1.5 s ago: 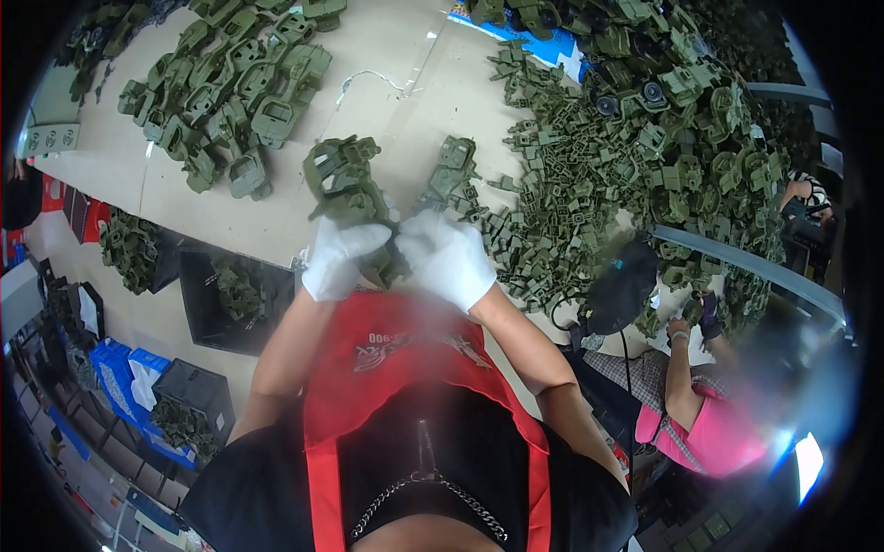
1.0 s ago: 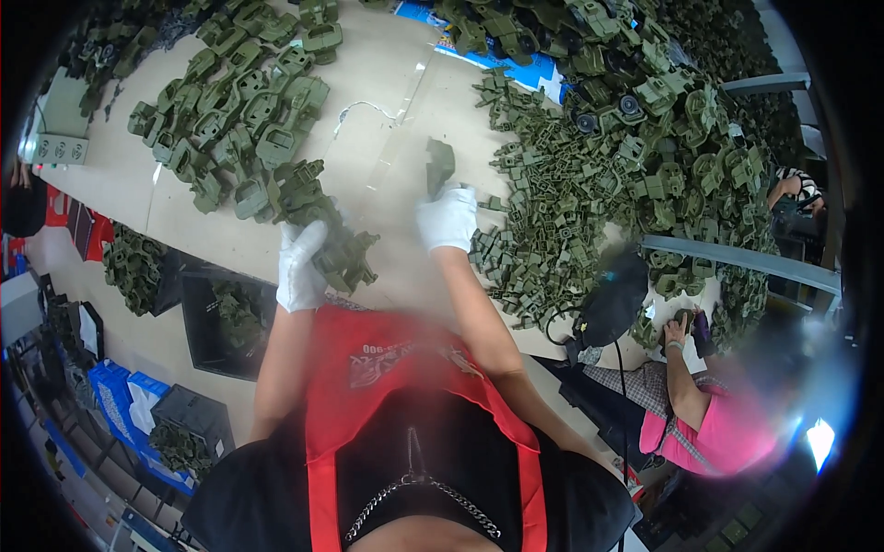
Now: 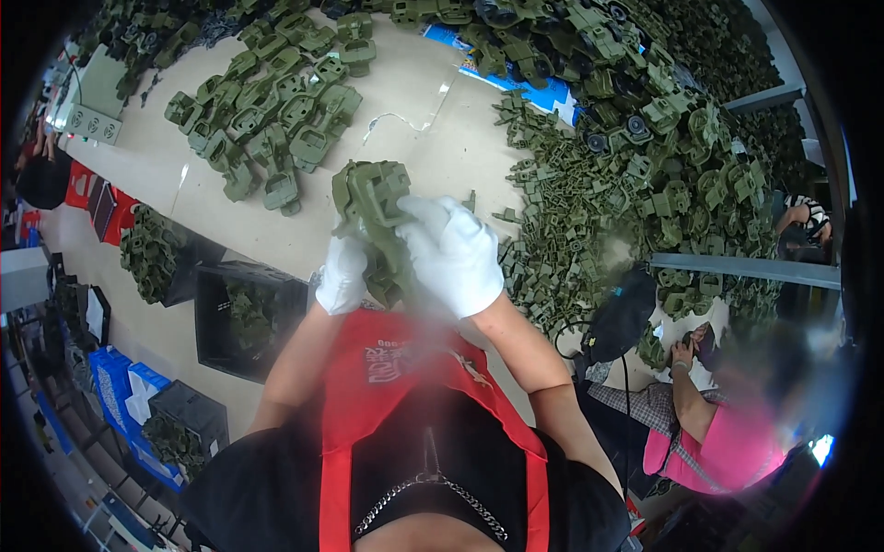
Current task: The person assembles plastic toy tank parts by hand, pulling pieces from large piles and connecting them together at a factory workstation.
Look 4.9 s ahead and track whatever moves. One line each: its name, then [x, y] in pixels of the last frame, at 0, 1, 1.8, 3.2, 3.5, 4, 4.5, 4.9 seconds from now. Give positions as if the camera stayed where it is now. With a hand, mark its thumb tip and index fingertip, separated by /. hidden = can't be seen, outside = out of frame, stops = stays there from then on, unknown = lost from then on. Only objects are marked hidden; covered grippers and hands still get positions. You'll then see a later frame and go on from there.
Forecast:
green toy vehicle body half: [356, 232] [349, 247] [362, 260] [335, 250] [341, 244] [420, 332] [416, 324] [417, 336]
green toy vehicle body half: [387, 232] [375, 251] [393, 267] [357, 242] [356, 229] [429, 321] [420, 312] [419, 325]
left hand: [348, 252]/[381, 203] [321, 260]/[369, 181] [347, 273]/[397, 231] [351, 253]/[342, 198] [311, 264]/[321, 226] [420, 370]/[416, 301] [421, 359]/[411, 305] [426, 370]/[429, 294]
right hand: [407, 229]/[406, 207] [386, 230]/[385, 207] [416, 263]/[422, 238] [386, 247]/[388, 198] [403, 289]/[416, 227] [441, 359]/[428, 301] [423, 338]/[428, 294] [424, 365]/[436, 318]

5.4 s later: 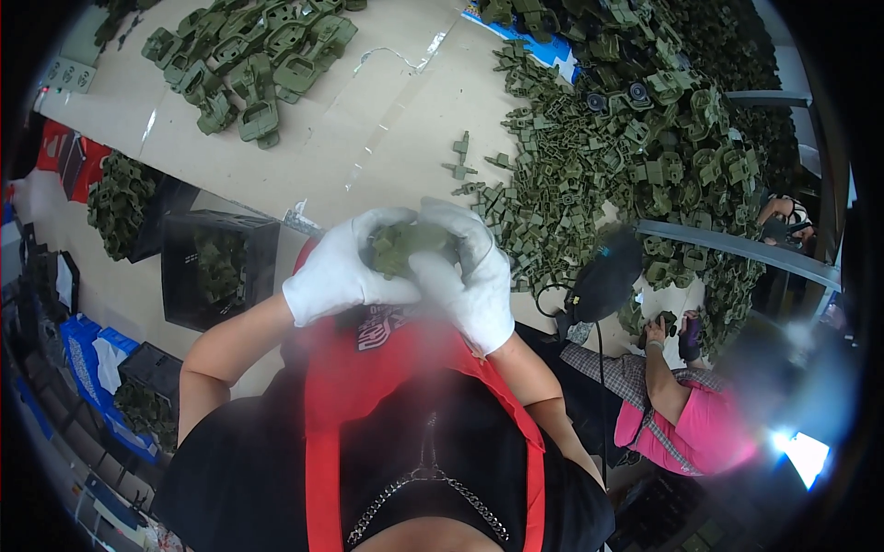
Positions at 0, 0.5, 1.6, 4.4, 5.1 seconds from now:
green toy vehicle body half: [405, 255] [403, 250] [414, 273] hidden hidden
green toy vehicle body half: [412, 240] [410, 235] [415, 260] hidden hidden
green toy vehicle body half: hidden hidden hidden [354, 74] [330, 144]
green toy vehicle body half: hidden hidden hidden [407, 50] [434, 122]
left hand: [416, 293]/[409, 222] [413, 285]/[405, 221] [385, 290]/[376, 230] [375, 108]/[342, 94] [329, 175]/[339, 132]
right hand: [411, 266]/[428, 218] [425, 247]/[437, 204] [486, 253]/[485, 230] [561, 193]/[564, 177] [402, 164]/[403, 152]

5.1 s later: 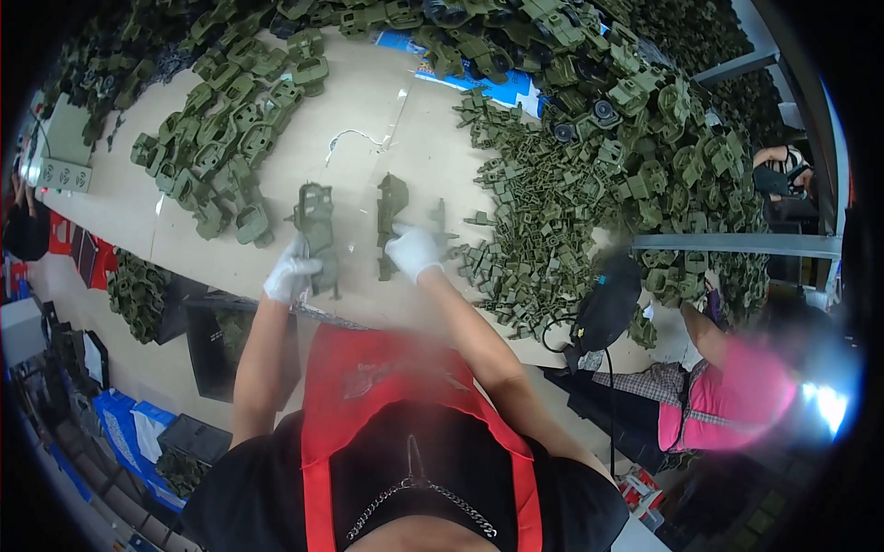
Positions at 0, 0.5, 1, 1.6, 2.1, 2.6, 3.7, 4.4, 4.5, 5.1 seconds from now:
green toy vehicle body half: [316, 237] [353, 241] [366, 241] [375, 245] [331, 250] [351, 250] [341, 262] [354, 275] [327, 284] [324, 436]
small green toy gun piece: [439, 224] [429, 202] hidden hidden hidden hidden hidden hidden hidden hidden
left hand: [320, 269]/[323, 222] [365, 227]/[369, 220] [397, 251]/[368, 214] [405, 261]/[383, 223] [316, 237]/[340, 222] [365, 249]/[361, 231] [359, 276]/[361, 245] [369, 286]/[365, 251] [330, 294]/[327, 260] [319, 434]/[307, 425]
right hand: [386, 241]/[387, 227] [425, 203]/[433, 203] [390, 220]/[401, 210] [406, 213]/[413, 212] [436, 232]/[457, 222] [399, 309]/[396, 293] [387, 300]/[384, 290] [369, 230]/[375, 219] [358, 239]/[363, 227] [391, 367]/[390, 348]

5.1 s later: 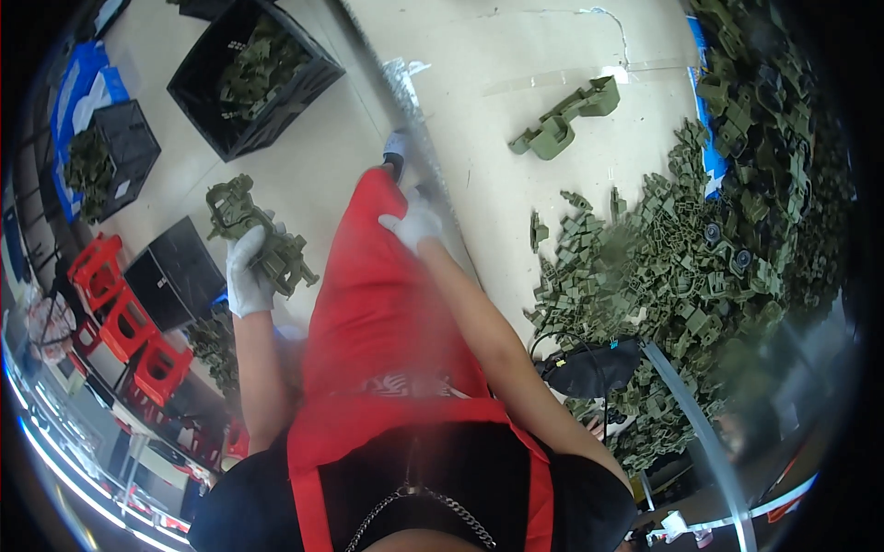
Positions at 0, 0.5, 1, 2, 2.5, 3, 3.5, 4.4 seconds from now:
green toy vehicle body half: [260, 235] [269, 257] [298, 185] [650, 131] [696, 208] [620, 346] [571, 358] [558, 295]
green toy vehicle body half: [566, 117] [566, 117] [566, 117] [712, 199] [729, 236] [645, 359] [592, 365] [581, 301]
left hand: [257, 229]/[250, 204] [262, 249]/[272, 235] [277, 184]/[322, 156] [680, 190]/[657, 134] [707, 273]/[719, 218] [565, 375]/[650, 323] [539, 392]/[566, 328] [545, 341]/[570, 266]
right hand: [385, 223]/[397, 204] [374, 224]/[381, 206] [497, 166]/[507, 161] [681, 225]/[726, 197] [653, 309]/[689, 261] [598, 379]/[653, 339] [571, 393]/[614, 344] [564, 330]/[596, 293]

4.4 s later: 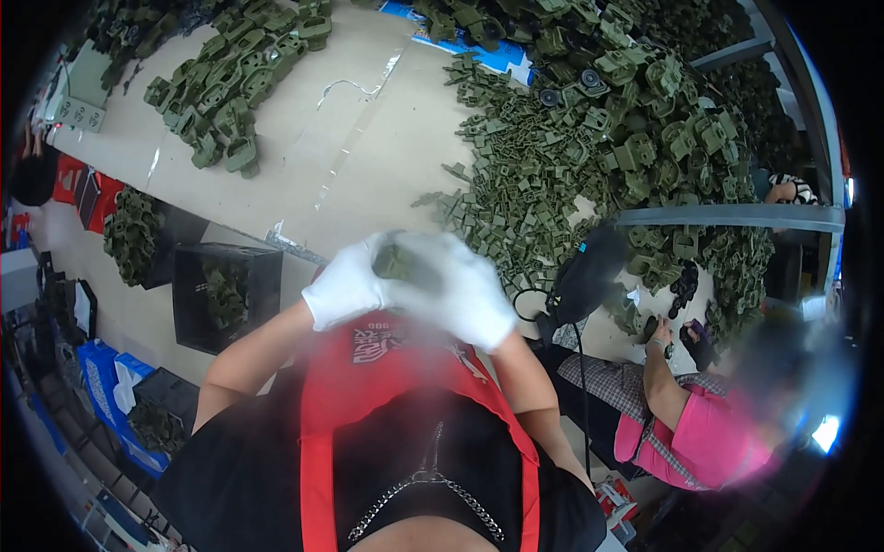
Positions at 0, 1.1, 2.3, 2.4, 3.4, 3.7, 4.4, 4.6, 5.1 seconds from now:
green toy vehicle body half: [395, 266] [422, 243] hidden hidden hidden hidden hidden hidden hidden
green toy vehicle body half: [405, 257] [439, 240] hidden hidden hidden hidden hidden hidden hidden
green toy vehicle body half: hidden hidden hidden hidden [230, 124] [302, 129] [360, 188] [334, 182] [371, 194]
green toy vehicle body half: hidden hidden hidden hidden [239, 116] [318, 126] [391, 199] [396, 174] [381, 145]
left hand: [412, 297]/[406, 244] [418, 272]/[429, 191] [424, 192]/[423, 175] [426, 190]/[424, 174] [256, 133]/[228, 131] [324, 151]/[304, 154] [356, 209]/[358, 171] [322, 199]/[352, 173] [384, 194]/[378, 152]
right hand: [414, 281]/[421, 242] [430, 285]/[453, 223] [744, 209]/[736, 205] [745, 206]/[738, 203] [741, 220]/[743, 223] [532, 191]/[536, 173] [392, 215]/[396, 200] [399, 192]/[408, 189] [419, 172]/[426, 162]

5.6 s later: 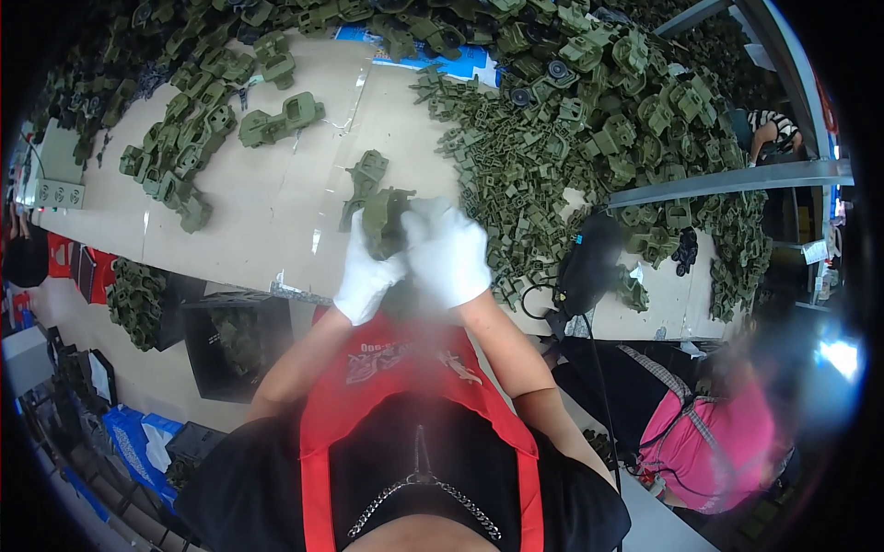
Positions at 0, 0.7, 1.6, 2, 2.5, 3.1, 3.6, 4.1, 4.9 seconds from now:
green toy vehicle body half: [389, 241] [370, 278] [343, 246] [331, 251] [320, 252] [301, 252] [336, 240] [352, 238] [427, 307]
green toy vehicle body half: [362, 186] [362, 186] [362, 186] [362, 186] [362, 186] [381, 188] [362, 232] [364, 224] [437, 292]
left hand: [411, 255]/[392, 208] [381, 285]/[380, 246] [364, 260]/[356, 230] [354, 265]/[343, 229] [347, 271]/[338, 235] [270, 254]/[300, 229] [328, 253]/[364, 203] [361, 229]/[378, 201] [436, 331]/[419, 287]
right hand: [408, 217]/[418, 210] [418, 228]/[413, 206] [388, 290]/[394, 268] [390, 279]/[397, 270] [368, 278]/[376, 268] [378, 180]/[379, 162] [376, 234]/[375, 204] [398, 277]/[405, 226] [443, 315]/[437, 275]

